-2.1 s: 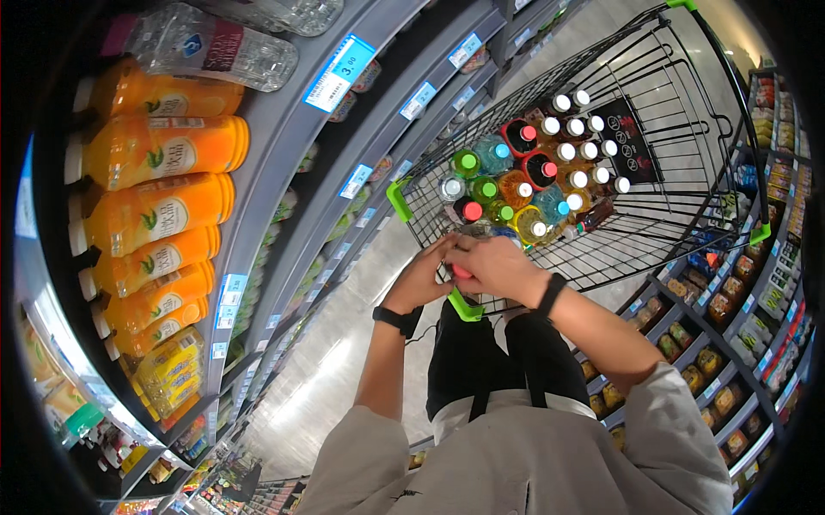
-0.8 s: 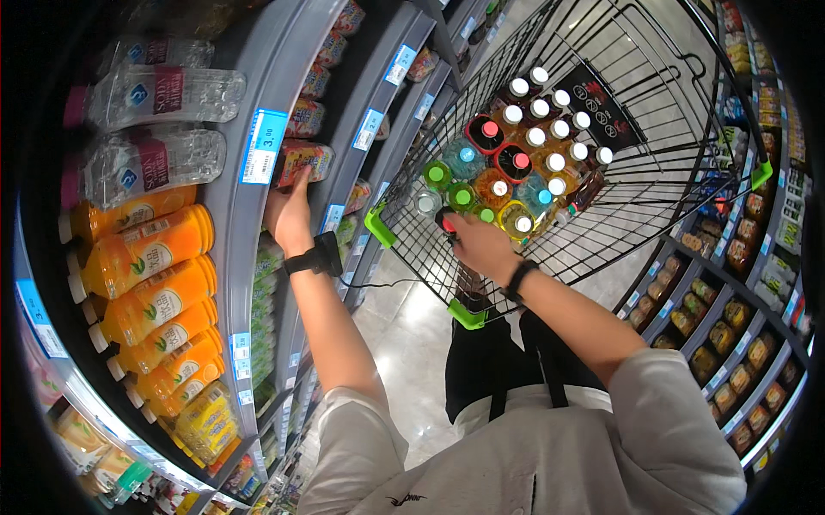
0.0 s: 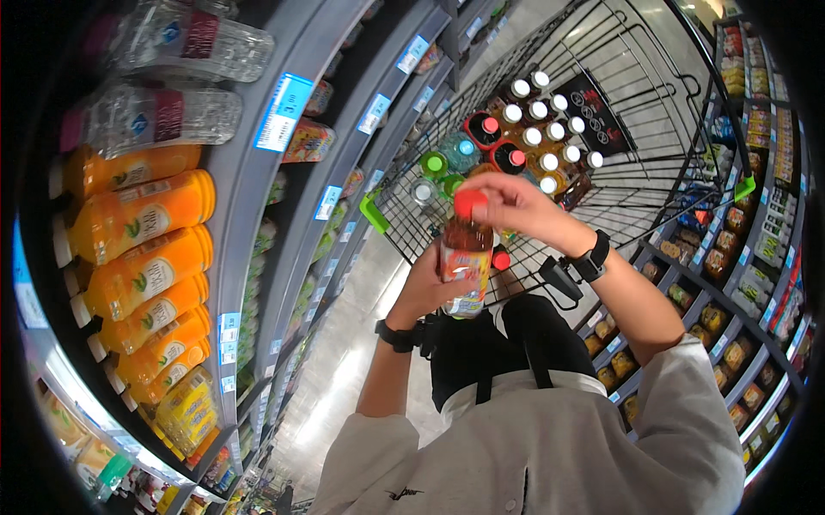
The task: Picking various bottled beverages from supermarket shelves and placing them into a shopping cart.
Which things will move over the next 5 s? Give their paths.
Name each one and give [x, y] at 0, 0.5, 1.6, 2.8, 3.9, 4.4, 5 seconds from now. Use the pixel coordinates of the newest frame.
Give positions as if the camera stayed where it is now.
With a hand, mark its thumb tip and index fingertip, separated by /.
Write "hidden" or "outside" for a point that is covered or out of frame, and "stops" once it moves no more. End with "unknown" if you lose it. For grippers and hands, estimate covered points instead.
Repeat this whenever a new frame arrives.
red-capped iced tea bottle: [465, 257] [363, 136] [321, 109] stops
red-capped iced tea bottle: [499, 260] [499, 260] [499, 255] [405, 57] [334, 65] stops
clear water bottle with blue label: [423, 193] [423, 193] [423, 193] hidden [421, 194] [426, 204] [448, 74]
left hand: [474, 278]/[466, 235] [384, 151]/[336, 121] [455, 251]/[458, 243] [407, 107]/[373, 67] [425, 203]/[421, 177] [423, 213]/[419, 188] [461, 106]/[421, 61]
right hand: [475, 215]/[459, 194] [370, 156]/[364, 103] [499, 253]/[510, 246] [384, 87]/[412, 46] [367, 71]/[368, 49] [439, 223]/[444, 198] [437, 128]/[443, 111]

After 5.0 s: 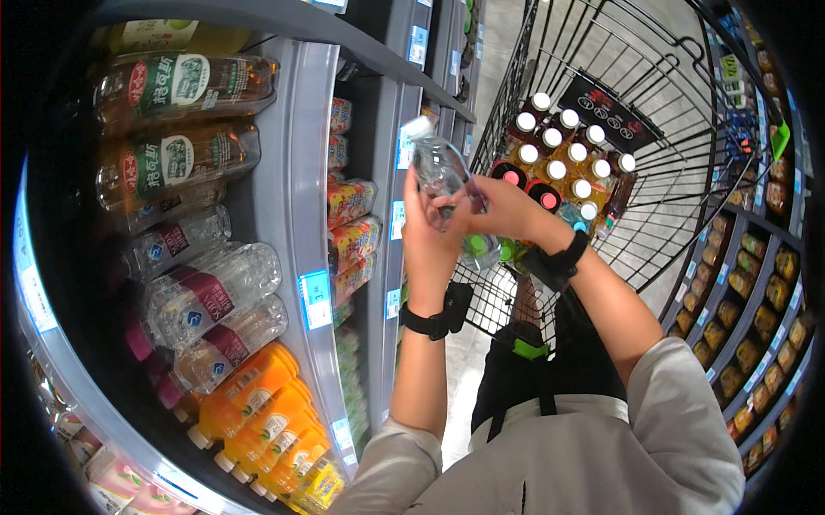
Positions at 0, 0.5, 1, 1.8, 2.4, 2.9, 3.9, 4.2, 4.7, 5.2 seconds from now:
clear water bottle with blue label: [443, 174] [486, 261] [517, 300] [542, 389] [561, 344] [581, 342] [571, 263] [515, 106] [440, 34] [426, 29]
clear water bottle with blue label: [549, 284] [549, 284] [549, 284] [559, 273] [655, 232] [693, 200] [705, 101] [664, 4] outside [360, 12]
left hand: [469, 200]/[415, 164] [469, 248]/[458, 219] [537, 295]/[513, 277] [532, 383]/[522, 380] [562, 336]/[542, 340] [562, 341]/[559, 345] [585, 248]/[552, 249] [545, 95]/[481, 90] [463, 19]/[405, 30] [446, 16]/[396, 25]
right hand: [456, 231]/[458, 201] [516, 287]/[502, 265] [578, 293]/[562, 261] [548, 262]/[545, 239] [665, 232]/[657, 210] [698, 199]/[694, 183] [715, 98]/[712, 85] [675, 1]/outside outside [349, 8]/[345, 3]

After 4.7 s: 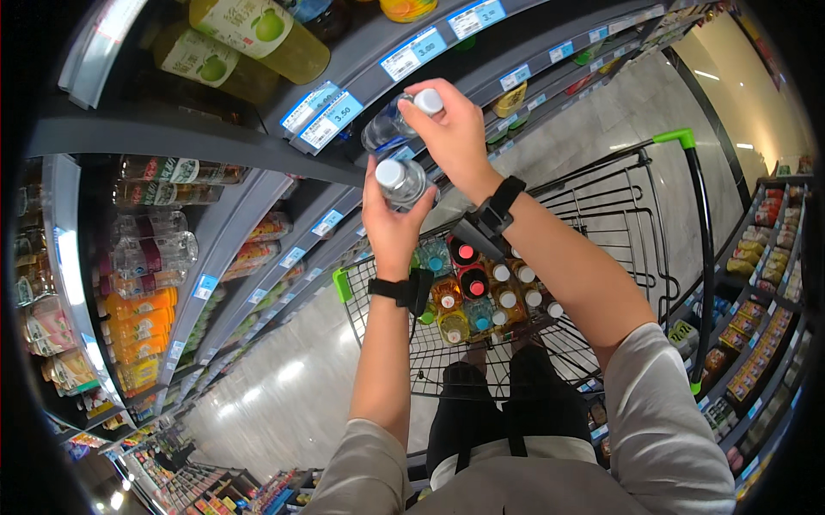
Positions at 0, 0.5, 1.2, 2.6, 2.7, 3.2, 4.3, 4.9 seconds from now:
clear water bottle with blue label: [404, 185] [408, 166] [414, 193] [360, 236] [328, 248] [288, 221] [300, 191] [307, 238]
clear water bottle with blue label: [397, 122] [373, 121] [372, 121] [378, 122] [391, 110] [375, 120] [398, 116] [395, 111]
left hand: [431, 186]/[389, 160] [431, 168]/[396, 142] [436, 199]/[409, 173] [378, 234]/[350, 215] [325, 248]/[307, 237] [284, 213]/[269, 210] [304, 180]/[292, 168] [291, 245]/[280, 231]
right hand: [403, 100]/[412, 91] [367, 114]/[376, 100] [366, 133]/[379, 106] [359, 100]/[373, 76] [387, 75]/[404, 53] [354, 86]/[360, 55] [370, 91]/[383, 59] [384, 81]/[429, 56]

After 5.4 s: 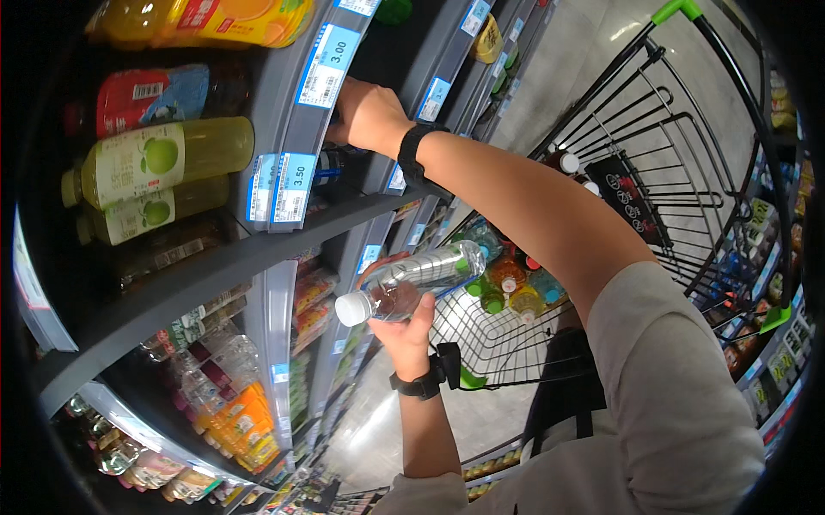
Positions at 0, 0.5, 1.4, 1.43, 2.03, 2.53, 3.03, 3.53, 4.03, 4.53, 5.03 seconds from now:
clear water bottle with blue label: [412, 281] [423, 254] [441, 242] [440, 245] [480, 280] [477, 276] [476, 263] [481, 257] [471, 272] [521, 380] [528, 447]
clear water bottle with blue label: [335, 129] [319, 133] [331, 117] [329, 117] [295, 123] [304, 135] [303, 136] [361, 124] [463, 204] [602, 262] [578, 389]
left hand: [428, 292]/[384, 259] [434, 256]/[393, 231] [454, 247]/[419, 224] [455, 248]/[419, 225] [496, 293]/[453, 281] [485, 294]/[443, 281] [485, 283]/[443, 269] [487, 274]/[445, 261] [470, 273]/[443, 263] [457, 403]/[482, 360] [508, 458]/[501, 431]
right hand: [318, 133]/[326, 78] [315, 107]/[318, 94] [338, 126]/[324, 91] [340, 122]/[324, 86] [342, 126]/[331, 94] [347, 141]/[345, 114] [349, 141]/[338, 115] [386, 104]/[343, 89] [516, 206]/[468, 150] [615, 263]/[580, 247] [580, 402]/[568, 380]

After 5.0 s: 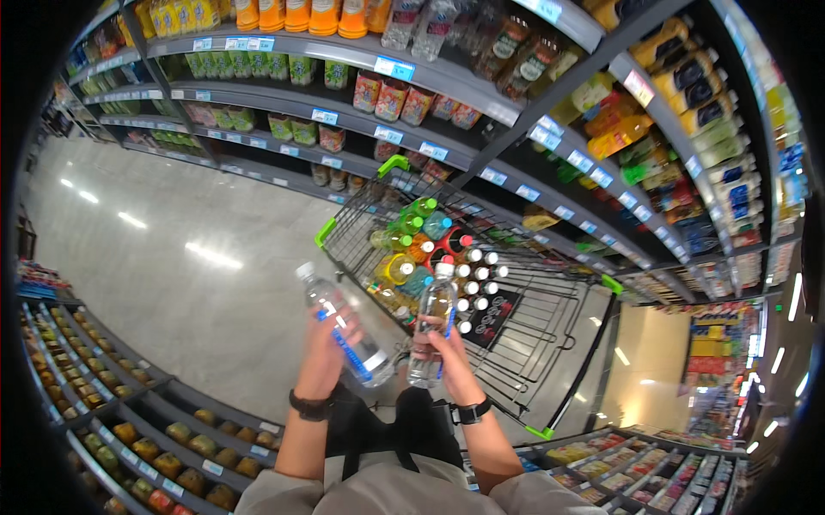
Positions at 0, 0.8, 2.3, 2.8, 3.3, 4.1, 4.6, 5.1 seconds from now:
clear water bottle with blue label: [346, 327] [305, 309] [575, 413] [563, 384] [376, 315] [229, 291] [361, 266] [445, 271]
clear water bottle with blue label: [433, 326] [440, 371] [604, 404] [584, 376] [531, 375] [556, 379] [579, 386] [606, 381]
black wire shopping cart with green corners: [464, 290] [464, 290] [464, 290] [464, 290] [474, 293] [470, 304] [501, 325] [545, 330]
left hand: [331, 313]/[337, 293] [278, 287]/[313, 269] [587, 413]/[586, 380] [571, 387]/[570, 357] [374, 294]/[387, 280] [214, 268]/[222, 271] [353, 246]/[354, 236] [451, 256]/[446, 246]
right hand: [431, 332]/[426, 317] [431, 402]/[458, 365] [607, 417]/[595, 391] [581, 397]/[575, 368] [527, 375]/[537, 378] [544, 389]/[561, 385] [569, 397]/[585, 390] [599, 390]/[613, 385]

